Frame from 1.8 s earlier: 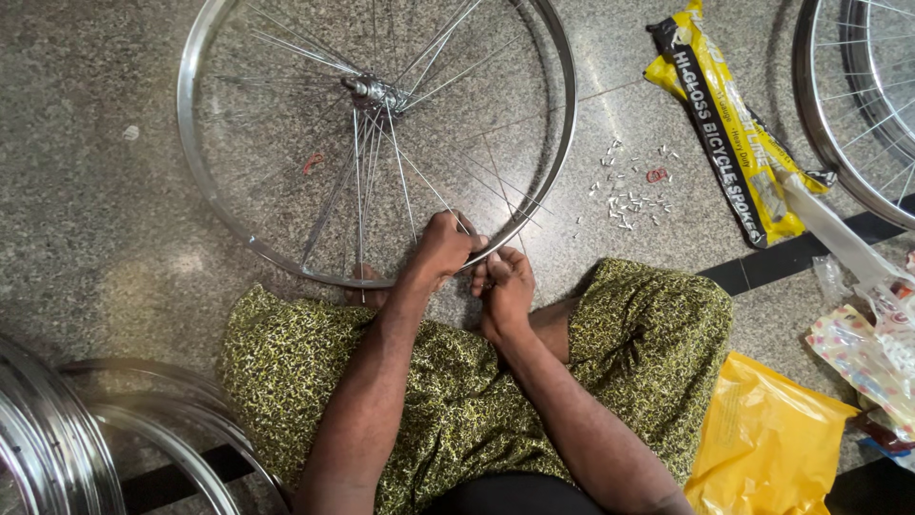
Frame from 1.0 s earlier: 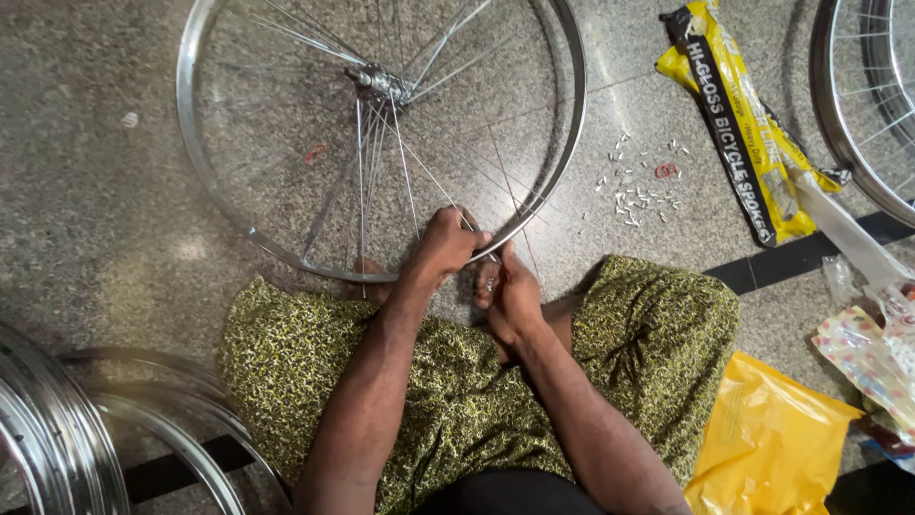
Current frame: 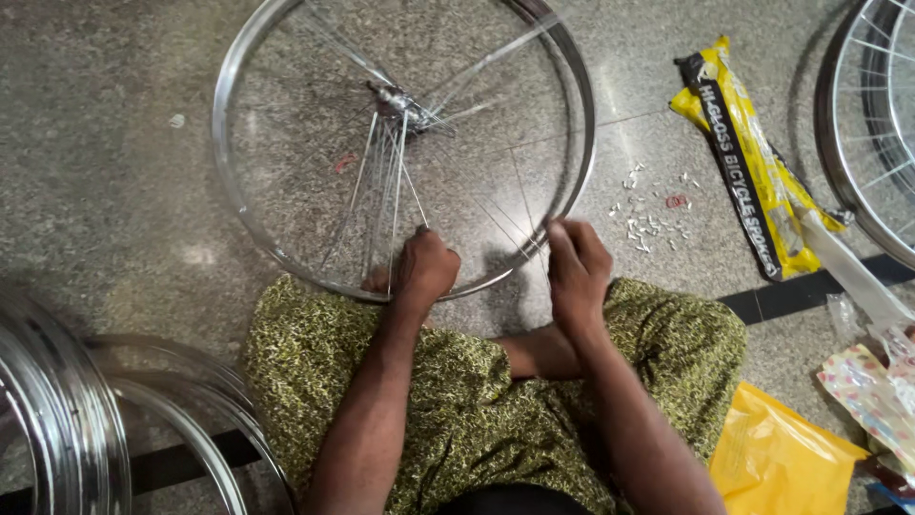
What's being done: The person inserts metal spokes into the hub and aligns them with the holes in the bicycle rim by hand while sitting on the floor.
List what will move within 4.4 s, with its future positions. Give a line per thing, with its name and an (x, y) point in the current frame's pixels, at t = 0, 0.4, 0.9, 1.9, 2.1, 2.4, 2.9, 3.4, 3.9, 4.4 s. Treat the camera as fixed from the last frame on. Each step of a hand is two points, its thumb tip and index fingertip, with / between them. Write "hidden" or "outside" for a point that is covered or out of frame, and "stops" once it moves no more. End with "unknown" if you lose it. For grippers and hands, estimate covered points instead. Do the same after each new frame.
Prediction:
partly laced bicycle wheel with hub and spokes: (403, 112) (397, 115) (394, 123) stops
left hand: (446, 252)/(431, 245) (449, 187)/(438, 178) (441, 181)/(436, 174) (433, 185)/(421, 176) (431, 185)/(419, 175) (430, 179)/(420, 168) (429, 182)/(421, 173) (433, 183)/(420, 173) (436, 187)/(420, 178) (436, 190)/(421, 181)
right hand: (559, 226)/(545, 232) (472, 83)/(473, 81) (465, 174)/(488, 187) (399, 97)/(402, 97) (427, 100)/(432, 111) (451, 152)/(456, 164) (406, 43)/(406, 58) (459, 97)/(449, 105) (412, 93)/(396, 97) (399, 86)/(387, 97)

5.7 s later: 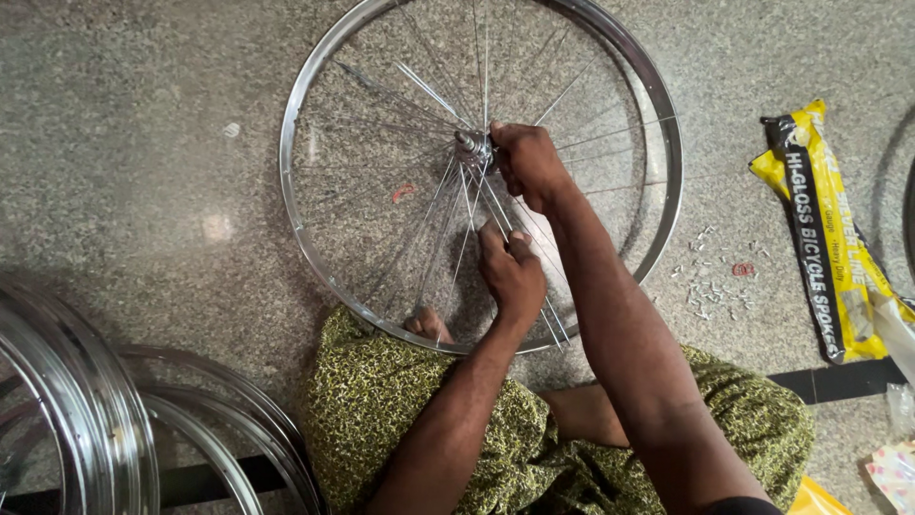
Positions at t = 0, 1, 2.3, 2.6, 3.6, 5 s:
partly laced bicycle wheel with hub and spokes: (478, 154) (477, 160) (505, 153) (506, 150) (516, 160) (512, 161)
left hand: (517, 235)/(499, 219) (515, 238)/(500, 221) (526, 239)/(518, 219) (529, 241)/(517, 219) (532, 247)/(521, 224) (524, 248)/(512, 226)
right hand: (497, 130)/(498, 154) (455, 55)/(453, 65) (489, 15)/(490, 26) (513, 15)/(514, 34) unknown

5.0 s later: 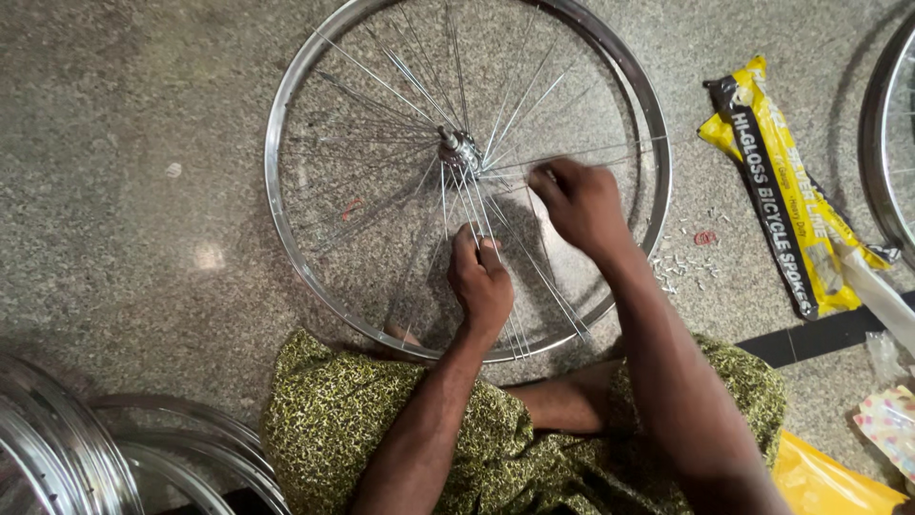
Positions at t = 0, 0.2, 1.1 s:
right hand: (534, 178)/(538, 178) (445, 101)/(453, 87) (417, 30)/(432, 37)

